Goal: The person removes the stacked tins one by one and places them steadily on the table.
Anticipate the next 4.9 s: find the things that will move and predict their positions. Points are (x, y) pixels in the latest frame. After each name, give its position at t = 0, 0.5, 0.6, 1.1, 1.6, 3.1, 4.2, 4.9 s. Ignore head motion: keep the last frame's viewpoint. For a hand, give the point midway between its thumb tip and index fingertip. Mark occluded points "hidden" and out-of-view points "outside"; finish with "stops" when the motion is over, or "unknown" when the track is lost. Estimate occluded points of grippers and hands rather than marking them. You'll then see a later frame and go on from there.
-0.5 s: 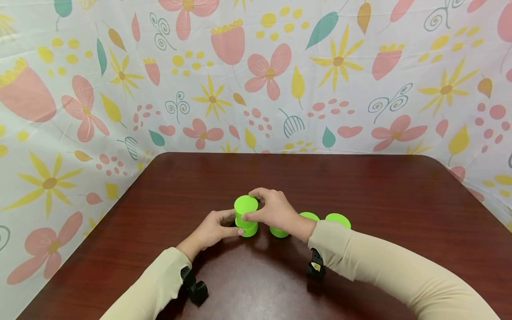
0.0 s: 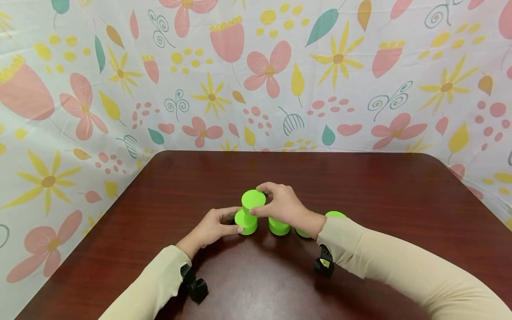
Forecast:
round lime green tin: (254, 202) (267, 201) (271, 201) (290, 201) (305, 202) (355, 211) (371, 226) (368, 227)
right hand: (261, 202) (275, 200) (279, 199) (298, 198) (315, 200) (364, 207) (379, 224) (376, 226)

